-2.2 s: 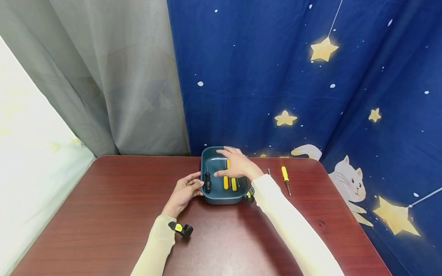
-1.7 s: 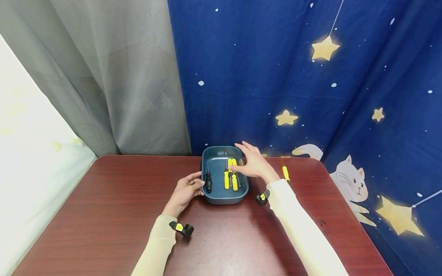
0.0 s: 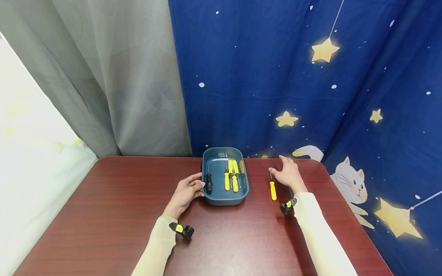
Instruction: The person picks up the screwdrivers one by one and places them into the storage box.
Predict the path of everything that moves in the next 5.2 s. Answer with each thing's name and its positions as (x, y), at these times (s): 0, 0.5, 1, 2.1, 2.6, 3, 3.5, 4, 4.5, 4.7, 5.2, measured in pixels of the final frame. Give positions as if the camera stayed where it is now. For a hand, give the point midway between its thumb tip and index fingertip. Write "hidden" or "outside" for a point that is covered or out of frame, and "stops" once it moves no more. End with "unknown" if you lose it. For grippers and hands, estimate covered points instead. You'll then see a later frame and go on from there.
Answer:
yellow-handled screwdriver: (287, 178) (287, 178) (287, 181) (283, 178) (278, 173) (272, 169) (265, 167) (256, 164) (247, 163) (244, 163) (236, 162)
right hand: (272, 163) (280, 168) (282, 175) (280, 174) (276, 167) (270, 164) (262, 161) (253, 158) (244, 157) (241, 157) (233, 157)

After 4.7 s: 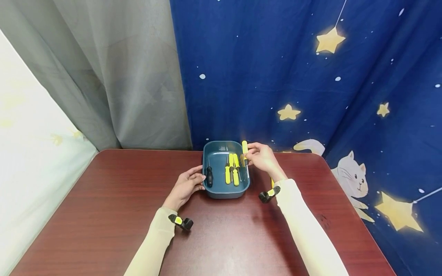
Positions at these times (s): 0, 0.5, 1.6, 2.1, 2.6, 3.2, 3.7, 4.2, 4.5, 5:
yellow-handled screwdriver: (246, 157) (238, 157) (221, 158) (219, 160) (216, 162) (213, 162) stops
right hand: (242, 152) (234, 151) (216, 153) (214, 156) (213, 160) (210, 161) (209, 162) (207, 162) (208, 160) (209, 152)

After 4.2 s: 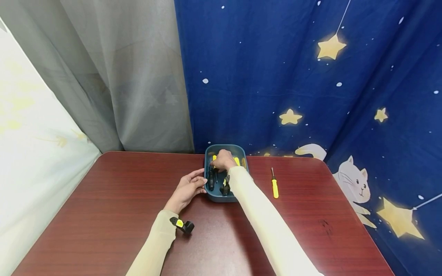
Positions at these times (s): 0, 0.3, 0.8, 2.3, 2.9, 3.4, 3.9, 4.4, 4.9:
right hand: (209, 165) (210, 163) (212, 155) (246, 153) (261, 159) (269, 168) (269, 178) (269, 182) (268, 177)

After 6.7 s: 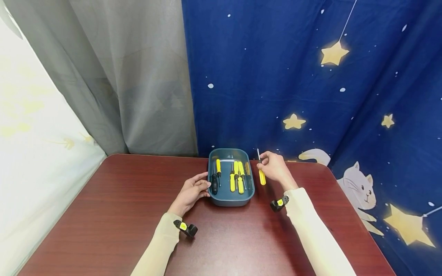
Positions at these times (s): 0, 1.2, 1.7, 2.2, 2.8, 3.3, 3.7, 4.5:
yellow-handled screwdriver: (261, 168) (243, 165) (236, 164) (231, 166) (228, 170) (227, 173) (225, 175) (224, 177)
right hand: (256, 162) (238, 159) (230, 159) (225, 165) (223, 169) (222, 170) stops

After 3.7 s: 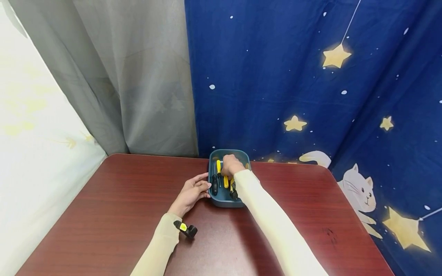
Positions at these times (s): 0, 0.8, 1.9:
right hand: (221, 172) (220, 174) (214, 163)

